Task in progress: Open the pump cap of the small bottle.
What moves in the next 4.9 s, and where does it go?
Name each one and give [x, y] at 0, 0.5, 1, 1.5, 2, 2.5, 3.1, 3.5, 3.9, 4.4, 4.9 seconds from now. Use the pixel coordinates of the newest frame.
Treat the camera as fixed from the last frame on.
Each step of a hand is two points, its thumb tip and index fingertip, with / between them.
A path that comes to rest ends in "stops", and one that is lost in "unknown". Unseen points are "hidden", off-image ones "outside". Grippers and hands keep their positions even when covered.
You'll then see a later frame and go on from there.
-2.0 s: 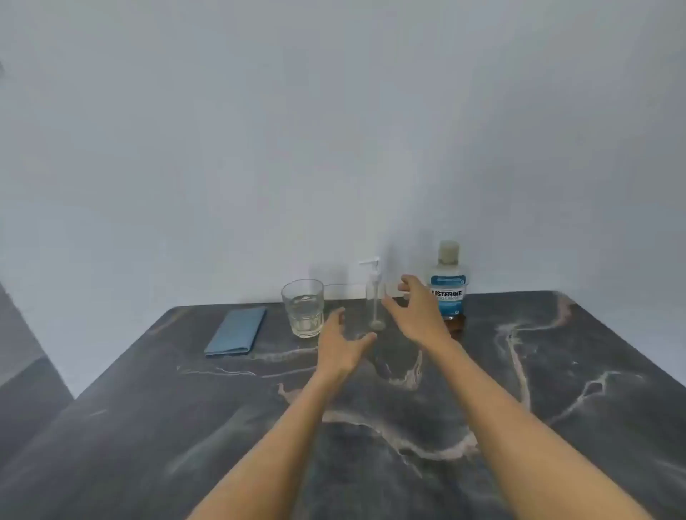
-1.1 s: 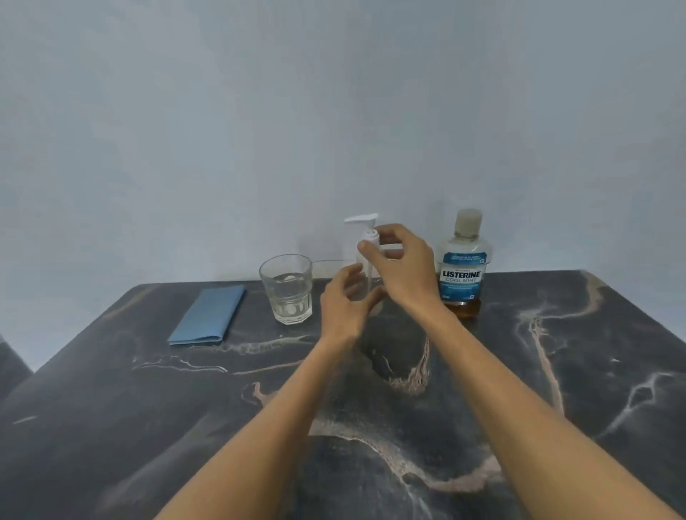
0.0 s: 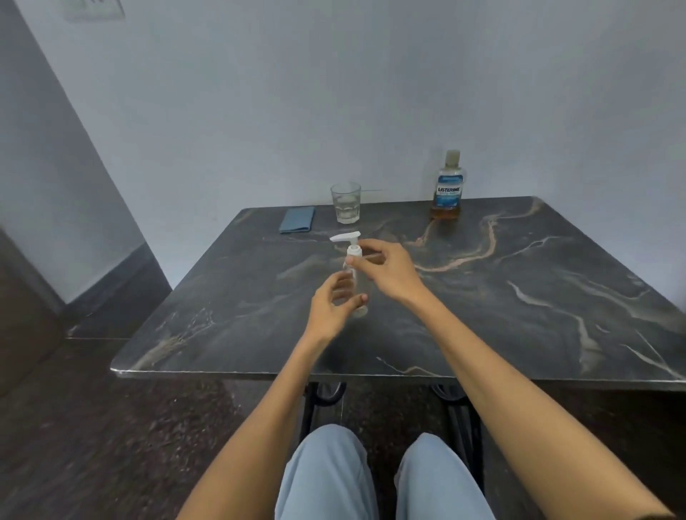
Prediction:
white pump cap with tube: [353, 246] [355, 255] [356, 259] [356, 257] [355, 255] [354, 257] [356, 256] [356, 256] [354, 255] [364, 206] [366, 203]
right hand: [346, 257]/[348, 245] [349, 264]/[354, 249] [371, 264]/[365, 236] [359, 260]/[361, 255] [351, 261]/[358, 252] [340, 264]/[362, 256] [356, 259]/[364, 257] [348, 263]/[361, 259] [352, 262]/[355, 260] [361, 207]/[357, 204] [361, 207]/[362, 197]

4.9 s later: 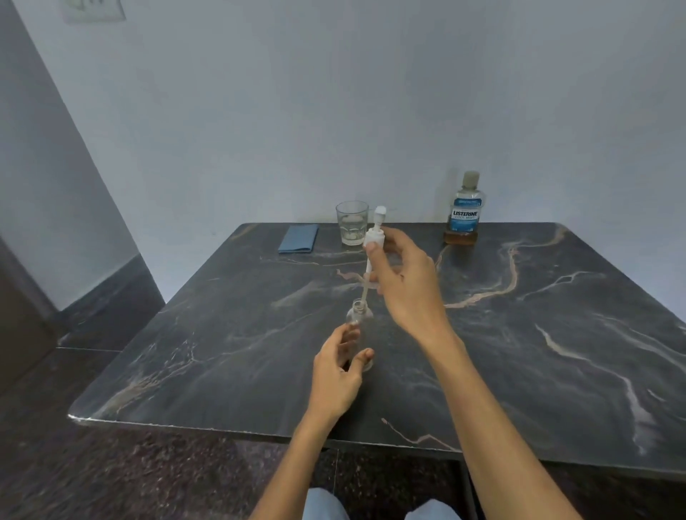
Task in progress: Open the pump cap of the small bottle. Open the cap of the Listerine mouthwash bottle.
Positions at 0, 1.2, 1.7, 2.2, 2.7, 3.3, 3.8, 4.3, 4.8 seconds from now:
white pump cap with tube: [375, 236] [349, 314] stops
left hand: [369, 348]/[361, 323] [376, 350]/[362, 321] [375, 350]/[362, 321] [375, 345]/[366, 322] [374, 347]/[353, 324] [469, 339]/[420, 295] [461, 218]/[432, 215] [459, 223]/[437, 213] [460, 222]/[452, 212]
right hand: [369, 240]/[370, 227] [356, 311]/[347, 308] [358, 313]/[352, 307] [356, 316]/[361, 318] [384, 321]/[389, 299] [483, 304]/[492, 281] [512, 241]/[522, 229] [470, 224]/[486, 212] [471, 222]/[478, 211]

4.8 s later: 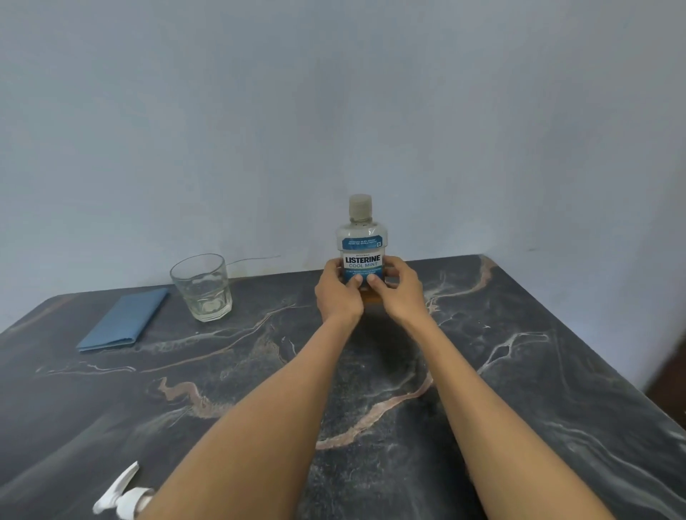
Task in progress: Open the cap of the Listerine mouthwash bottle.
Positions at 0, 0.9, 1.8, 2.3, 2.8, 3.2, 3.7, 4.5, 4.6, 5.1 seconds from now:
Listerine mouthwash bottle: [362, 259] outside outside outside outside outside outside outside outside outside
translucent mouthwash cap: [360, 207] [355, 420] [340, 460] [346, 441] outside outside outside outside outside outside
left hand: [355, 275]/[343, 260] outside/[341, 513] outside outside/[327, 519] outside/[324, 518] outside outside outside outside outside/[323, 517]
right hand: [369, 274]/[378, 255] outside/[401, 495] outside outside/[345, 406] outside/[287, 477] outside/[255, 501] outside/[257, 518] outside outside outside

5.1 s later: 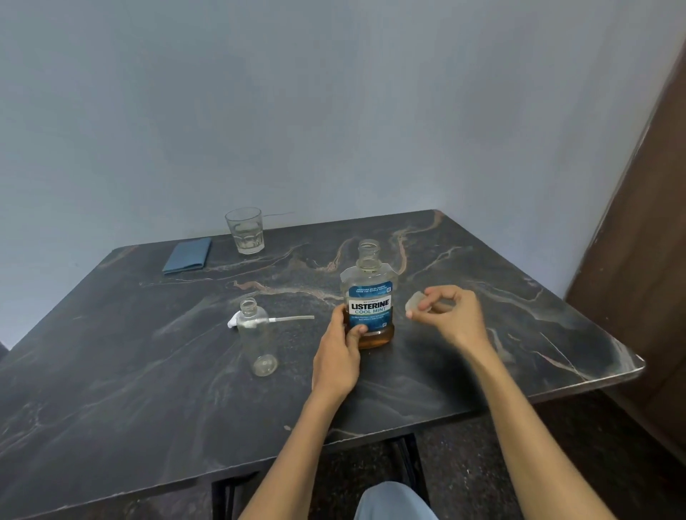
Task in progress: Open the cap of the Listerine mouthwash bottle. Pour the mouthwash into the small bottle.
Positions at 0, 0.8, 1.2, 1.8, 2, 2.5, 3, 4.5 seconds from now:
small clear plastic bottle: [257, 339] [257, 339] [257, 339] [257, 339] [257, 339] [262, 329] [313, 313] [320, 313]
Listerine mouthwash bottle: [369, 305] [369, 304] [369, 303] [370, 303] [370, 303] [371, 302] [373, 304] [382, 283]
translucent mouthwash cap: [417, 305] [422, 323] stops
left hand: [360, 323]/[355, 302] [360, 324]/[356, 302] [360, 323]/[359, 303] [350, 333]/[331, 305] [285, 328]/[206, 312] [289, 333]/[271, 317] [337, 322]/[322, 306] [353, 329]/[326, 305]
right hand: [406, 316]/[421, 308] [407, 335]/[425, 300] [370, 322]/[400, 277] [369, 306]/[371, 287] [369, 306]/[372, 291] [374, 305]/[372, 294] [352, 315]/[373, 292] [372, 305]/[380, 263]

